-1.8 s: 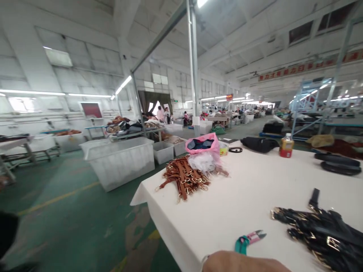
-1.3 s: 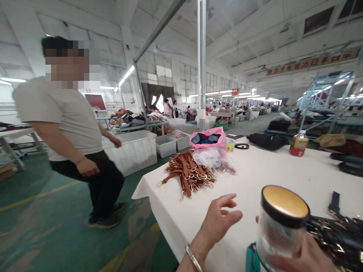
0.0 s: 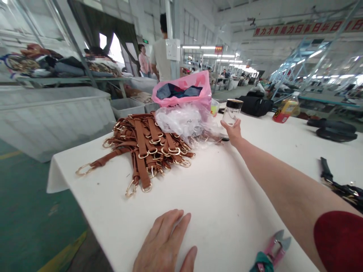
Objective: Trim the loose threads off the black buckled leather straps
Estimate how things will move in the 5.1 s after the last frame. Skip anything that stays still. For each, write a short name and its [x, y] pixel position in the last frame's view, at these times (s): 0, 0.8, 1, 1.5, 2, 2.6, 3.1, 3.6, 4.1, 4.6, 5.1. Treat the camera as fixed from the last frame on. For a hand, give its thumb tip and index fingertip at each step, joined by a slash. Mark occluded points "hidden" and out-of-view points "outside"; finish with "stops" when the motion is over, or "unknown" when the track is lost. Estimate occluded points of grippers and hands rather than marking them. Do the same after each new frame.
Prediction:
pink thread snips with teal ribbon: [275, 251] [275, 251] [279, 246] outside outside outside outside [268, 265] hidden hidden hidden
left hand: [189, 246]/[190, 218] [288, 268]/[279, 238] [302, 271]/[289, 246] outside unknown
right hand: [221, 123]/[232, 119] outside outside outside unknown

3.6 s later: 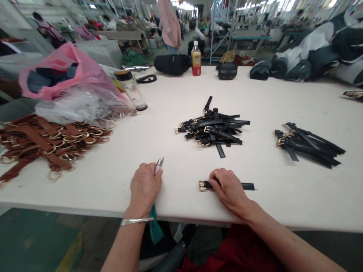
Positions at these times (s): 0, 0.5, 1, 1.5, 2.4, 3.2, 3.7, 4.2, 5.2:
pink thread snips with teal ribbon: [157, 168] [197, 191] [200, 193] [200, 193] [202, 189] [198, 194] [202, 206] [201, 213] [209, 211]
black leather strap with gold buckle: [226, 186] [226, 185] [227, 186] [227, 184] [229, 183] [228, 187] [231, 197] [230, 205] [229, 203]
left hand: [162, 169]/[158, 168] [195, 193]/[202, 191] [195, 195]/[204, 194] [197, 196]/[204, 193] [204, 192]/[208, 186] [201, 195]/[204, 185] [203, 210]/[207, 199] [201, 218]/[206, 210] [202, 220]/[210, 215]
right hand: [210, 181]/[212, 184] [211, 180]/[213, 184] [210, 180]/[212, 185] [213, 175]/[214, 180] [235, 200]/[235, 209] [222, 191]/[222, 188] [224, 201]/[222, 199] [218, 206]/[215, 207] [217, 201]/[218, 204]

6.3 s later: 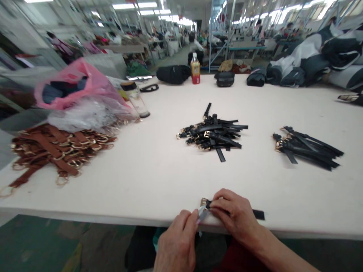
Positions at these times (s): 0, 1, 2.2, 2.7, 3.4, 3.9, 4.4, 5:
pink thread snips with teal ribbon: [201, 215] hidden hidden hidden [198, 199] [204, 199] [205, 199] [216, 209]
black leather strap with gold buckle: [231, 209] hidden [256, 162] [275, 151] stops

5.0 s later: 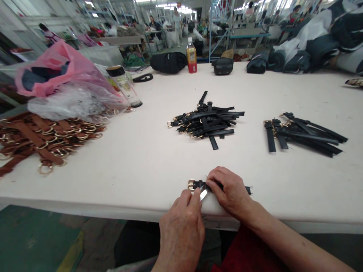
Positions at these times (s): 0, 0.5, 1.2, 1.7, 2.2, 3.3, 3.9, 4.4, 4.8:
pink thread snips with teal ribbon: [202, 196] [202, 195] [189, 200] [190, 197] [192, 195] [180, 199] [194, 201] [196, 196] [177, 203]
black leather strap with gold buckle: [219, 187] [220, 187] [219, 186] [220, 186] [219, 187] [225, 189] [223, 195] [222, 194] [236, 184]
left hand: [197, 203]/[201, 190] [195, 206]/[204, 192] [185, 204]/[191, 192] [185, 202]/[193, 191] [185, 203]/[196, 192] [183, 201]/[185, 190] [191, 209]/[195, 193] [189, 209]/[196, 194] [181, 207]/[183, 194]
right hand: [209, 180]/[209, 185] [208, 182]/[209, 187] [211, 189]/[206, 190] [205, 184]/[205, 187] [202, 185]/[204, 189] [223, 194]/[217, 192] [215, 198]/[215, 200] [215, 198]/[216, 199] [234, 186]/[234, 184]

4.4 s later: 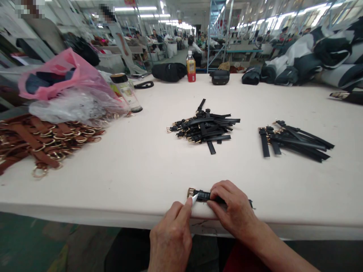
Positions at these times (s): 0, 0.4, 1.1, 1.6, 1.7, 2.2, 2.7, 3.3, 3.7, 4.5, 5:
pink thread snips with teal ribbon: [193, 200] [175, 206] [174, 202] [173, 203] [172, 204] [181, 197] [195, 196] [189, 193] [190, 191] stops
black leather strap with gold buckle: [219, 199] [233, 189] [308, 165] stops
black leather strap with gold buckle: hidden hidden hidden [213, 152] [210, 166] [217, 182] [216, 184] stops
left hand: [186, 213]/[193, 199] [179, 211]/[181, 198] [178, 208]/[177, 196] [176, 208]/[177, 196] [176, 208]/[177, 197] [181, 202]/[183, 192] [190, 203]/[196, 193] [186, 201]/[191, 188] [187, 197]/[190, 185] [187, 198]/[191, 185] [190, 199]/[193, 187]
right hand: [212, 202]/[214, 203] [231, 190]/[230, 187] [208, 148]/[213, 147] [213, 151]/[214, 148] [212, 166]/[213, 169] [219, 186]/[211, 176] [202, 184]/[195, 180] [202, 185]/[196, 180] [204, 186]/[199, 183] [201, 182]/[198, 182] [204, 175]/[203, 181]

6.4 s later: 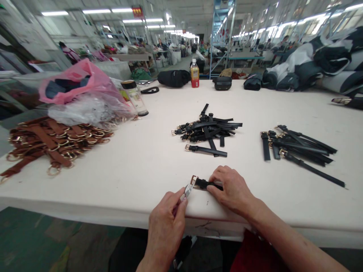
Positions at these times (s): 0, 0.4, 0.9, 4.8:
pink thread snips with teal ribbon: [184, 196] [188, 200] [188, 209] [78, 163]
black leather strap with gold buckle: [217, 186] [217, 200] [216, 199] hidden
left hand: [185, 199]/[188, 189] [188, 206]/[190, 194] [186, 216]/[190, 203] unknown
right hand: [210, 186]/[211, 186] [211, 204]/[210, 202] [202, 199]/[197, 201] outside

